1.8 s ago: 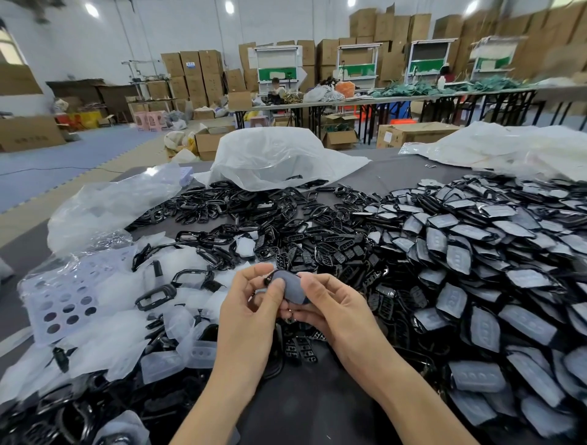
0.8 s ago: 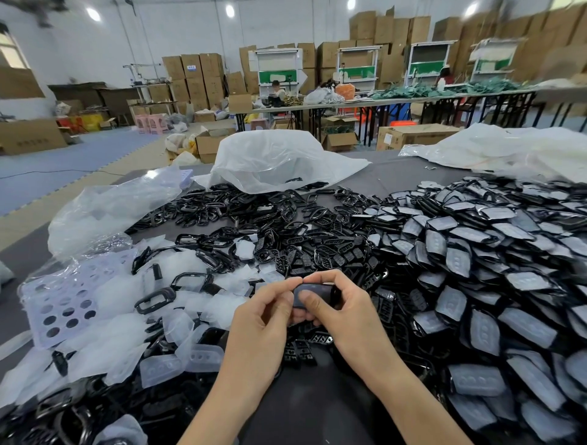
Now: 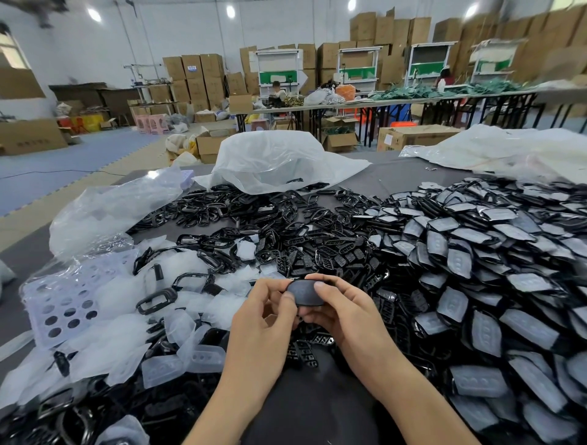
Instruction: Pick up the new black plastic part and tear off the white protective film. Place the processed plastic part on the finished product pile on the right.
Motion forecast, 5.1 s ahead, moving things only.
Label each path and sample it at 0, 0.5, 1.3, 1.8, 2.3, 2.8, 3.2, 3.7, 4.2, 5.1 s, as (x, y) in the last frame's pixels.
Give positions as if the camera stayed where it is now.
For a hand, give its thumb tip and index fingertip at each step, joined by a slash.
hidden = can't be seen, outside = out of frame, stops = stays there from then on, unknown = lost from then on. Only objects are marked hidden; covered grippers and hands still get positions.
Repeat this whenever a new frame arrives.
black plastic key shell with translucent cover: (307, 292) (317, 301) (331, 295) (302, 294) (395, 204) hidden hidden hidden hidden hidden
black plastic key shell: hidden hidden hidden hidden hidden hidden (273, 242) (275, 261) (316, 280) (317, 292)
black plastic button insert: hidden hidden hidden hidden hidden hidden hidden (239, 276) (281, 288) (288, 292)
left hand: (290, 294)/(299, 295) (300, 302)/(314, 298) (321, 324)/(338, 313) (286, 291)/(297, 294) (286, 296)/(293, 280) (301, 320)/(293, 301) (268, 300)/(260, 315) (231, 286)/(236, 307) (268, 296)/(271, 319) (278, 286)/(288, 301)
right hand: (313, 286)/(301, 282) (302, 293)/(309, 293) (319, 282)/(341, 294) (305, 292)/(295, 281) (401, 216)/(400, 201) (326, 261)/(324, 235) (268, 245)/(272, 224) (265, 264)/(268, 259) (313, 272)/(298, 273) (316, 293)/(309, 278)

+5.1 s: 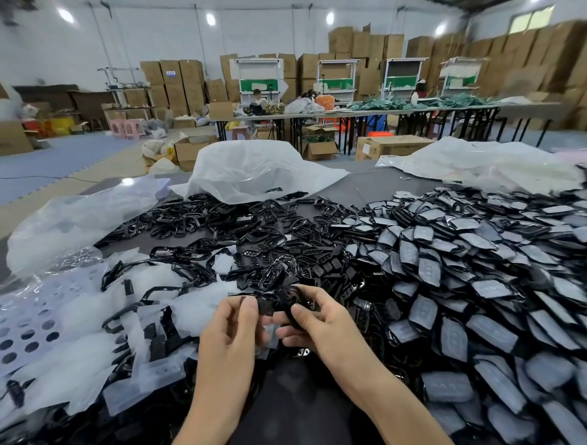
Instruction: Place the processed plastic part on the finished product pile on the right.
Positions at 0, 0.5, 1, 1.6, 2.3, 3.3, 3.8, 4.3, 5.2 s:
black plastic key shell: (293, 304) (278, 300) (284, 307) (284, 300) (272, 310) (289, 298) (301, 290) (300, 293) (268, 307)
black plastic button insert: (263, 306) (276, 301) hidden hidden hidden hidden hidden hidden hidden
translucent white protective cover: hidden hidden hidden hidden (267, 340) (282, 315) (276, 322) (279, 320) (268, 308)
left hand: (253, 300)/(264, 315) (262, 302)/(271, 296) (266, 306)/(267, 301) (268, 310)/(262, 302) (256, 311)/(275, 305) (270, 311)/(274, 311) (281, 317)/(285, 319) (275, 315)/(283, 309) (259, 302)/(251, 294)
right hand: (292, 305)/(285, 290) (297, 302)/(294, 288) (288, 302)/(277, 295) (295, 302)/(291, 289) (276, 311)/(272, 301) (292, 303)/(291, 289) (301, 295)/(301, 282) (304, 297)/(304, 285) (283, 299)/(272, 295)

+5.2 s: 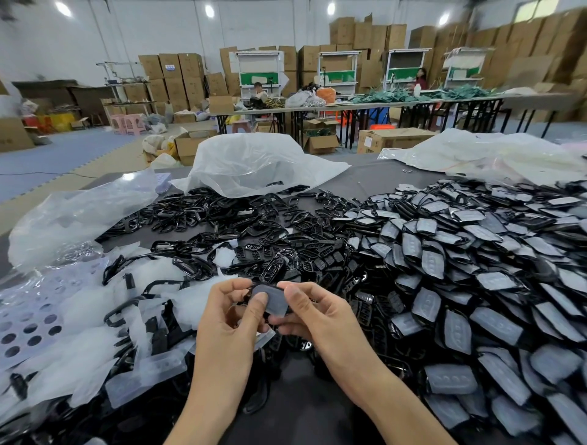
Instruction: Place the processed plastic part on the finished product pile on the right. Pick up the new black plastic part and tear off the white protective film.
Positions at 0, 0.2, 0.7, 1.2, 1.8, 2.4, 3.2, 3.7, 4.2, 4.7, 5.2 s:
black plastic key shell: (270, 299) (278, 300) (283, 298) (281, 296) (297, 314) (314, 305) (287, 305) (278, 301) (476, 209) hidden hidden
translucent white protective cover: (271, 300) (277, 301) (282, 299) (281, 296) (296, 316) (313, 305) (286, 306) (278, 302) (476, 209) hidden hidden
left hand: (261, 295)/(253, 286) (266, 297)/(265, 288) (263, 297)/(272, 290) (263, 298)/(269, 291) (282, 308)/(296, 295) (308, 354)/(335, 330) (277, 300)/(282, 297) (262, 297)/(272, 297) (321, 355)/(314, 319) (276, 334)/(271, 326) (249, 291)/(262, 281)
right hand: (285, 291)/(274, 288) (282, 303)/(279, 290) (286, 297)/(285, 287) (290, 292)/(282, 286) (283, 304)/(289, 304) (305, 290)/(319, 298) (287, 293)/(276, 294) (287, 297)/(275, 290) (426, 213)/(457, 200) (280, 257)/(285, 236) (301, 256)/(303, 262)

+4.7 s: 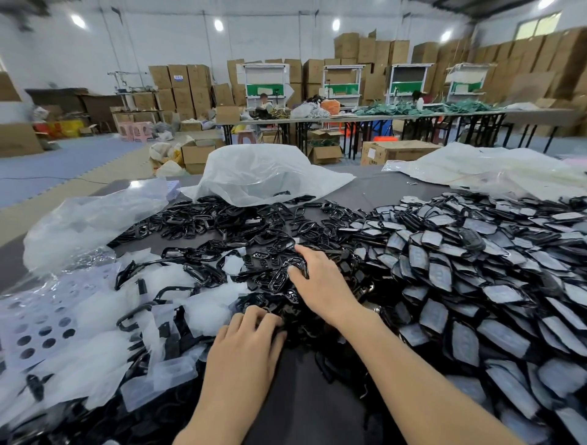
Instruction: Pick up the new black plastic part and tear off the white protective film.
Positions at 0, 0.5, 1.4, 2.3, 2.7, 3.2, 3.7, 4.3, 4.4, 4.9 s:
black plastic key shell: hidden (327, 271) (321, 306) (297, 310) (283, 309) (292, 312) (314, 294) (312, 293) (309, 299) (308, 317)
black plastic button insert: hidden (267, 299) (275, 309) (285, 310) hidden hidden hidden hidden hidden hidden
translucent white protective cover: hidden hidden hidden hidden hidden hidden hidden (300, 314) (308, 316) (287, 311)
left hand: (285, 342)/(280, 334) (262, 299)/(274, 289) (259, 302)/(271, 303) (276, 308)/(276, 304) (268, 303)/(265, 299) (281, 312)/(287, 307) (272, 327)/(270, 331) (284, 312)/(289, 310) (289, 317)/(291, 314) (275, 309)/(274, 309)
right hand: (290, 266)/(294, 246) (311, 265)/(312, 271) (323, 300)/(326, 300) (309, 304)/(312, 304) (300, 310)/(303, 310) (294, 317)/(296, 306) (319, 299)/(322, 294) (314, 303)/(318, 300) (303, 308)/(309, 304) (303, 305)/(298, 305)

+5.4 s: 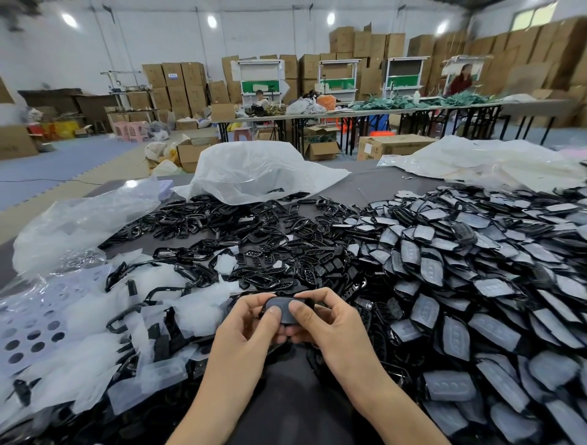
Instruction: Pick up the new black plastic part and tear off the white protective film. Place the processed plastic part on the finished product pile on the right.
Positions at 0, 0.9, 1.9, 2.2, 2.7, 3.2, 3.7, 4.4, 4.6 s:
black plastic key shell: (286, 309) (301, 321) (322, 308) (319, 313) (309, 317) (308, 303) (287, 311) (466, 228) hidden
translucent white protective cover: (283, 310) (300, 322) (321, 309) (318, 314) (308, 318) (307, 304) (286, 312) (466, 228) hidden
left hand: (275, 310)/(280, 303) (286, 319)/(304, 305) (315, 358)/(340, 331) (301, 343)/(321, 322) (274, 324)/(282, 302) (304, 330)/(319, 317) (274, 312)/(283, 311) (307, 360)/(291, 321) (280, 345)/(266, 322)
right hand: (291, 305)/(292, 301) (289, 313)/(292, 310) (313, 295)/(333, 306) (309, 298)/(329, 310) (304, 303)/(318, 311) (306, 293)/(306, 295) (296, 307)/(289, 301) (420, 227)/(457, 214) (346, 251)/(352, 225)

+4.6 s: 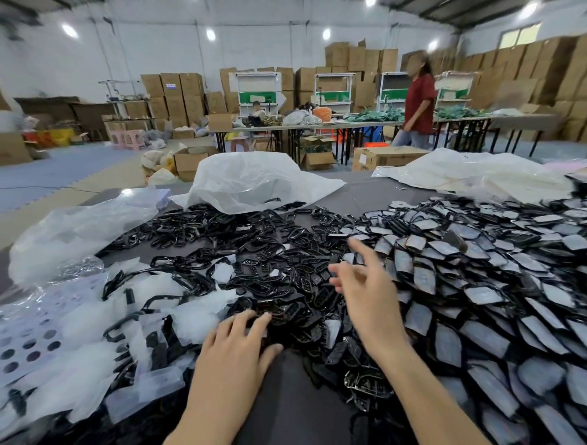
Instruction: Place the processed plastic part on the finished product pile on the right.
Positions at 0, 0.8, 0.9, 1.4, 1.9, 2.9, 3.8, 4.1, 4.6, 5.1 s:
black plastic key shell: hidden (288, 280) (296, 275) (313, 294) (331, 304) (290, 320) (316, 295) (293, 307) (300, 308) (310, 295)
black plastic button insert: hidden (246, 314) (246, 311) (255, 298) (267, 308) (285, 321) hidden hidden hidden hidden
translucent white protective cover: hidden hidden hidden hidden hidden hidden (261, 335) (270, 327) (288, 334) (291, 345)
left hand: (277, 353)/(263, 330) (255, 321)/(250, 329) (255, 318)/(249, 328) (259, 311)/(265, 312) (267, 321)/(277, 313) (277, 322)/(279, 317) (267, 336)/(265, 341) (269, 320)/(271, 323) (283, 324)/(290, 319) (294, 342)/(307, 336)
right hand: (341, 260)/(348, 235) (286, 276)/(284, 276) (297, 273)/(286, 273) (314, 301)/(309, 287) (334, 280)/(325, 277) (293, 306)/(267, 304) (317, 295)/(314, 286) (297, 307)/(289, 298) (299, 309)/(304, 304) (313, 299)/(306, 291)

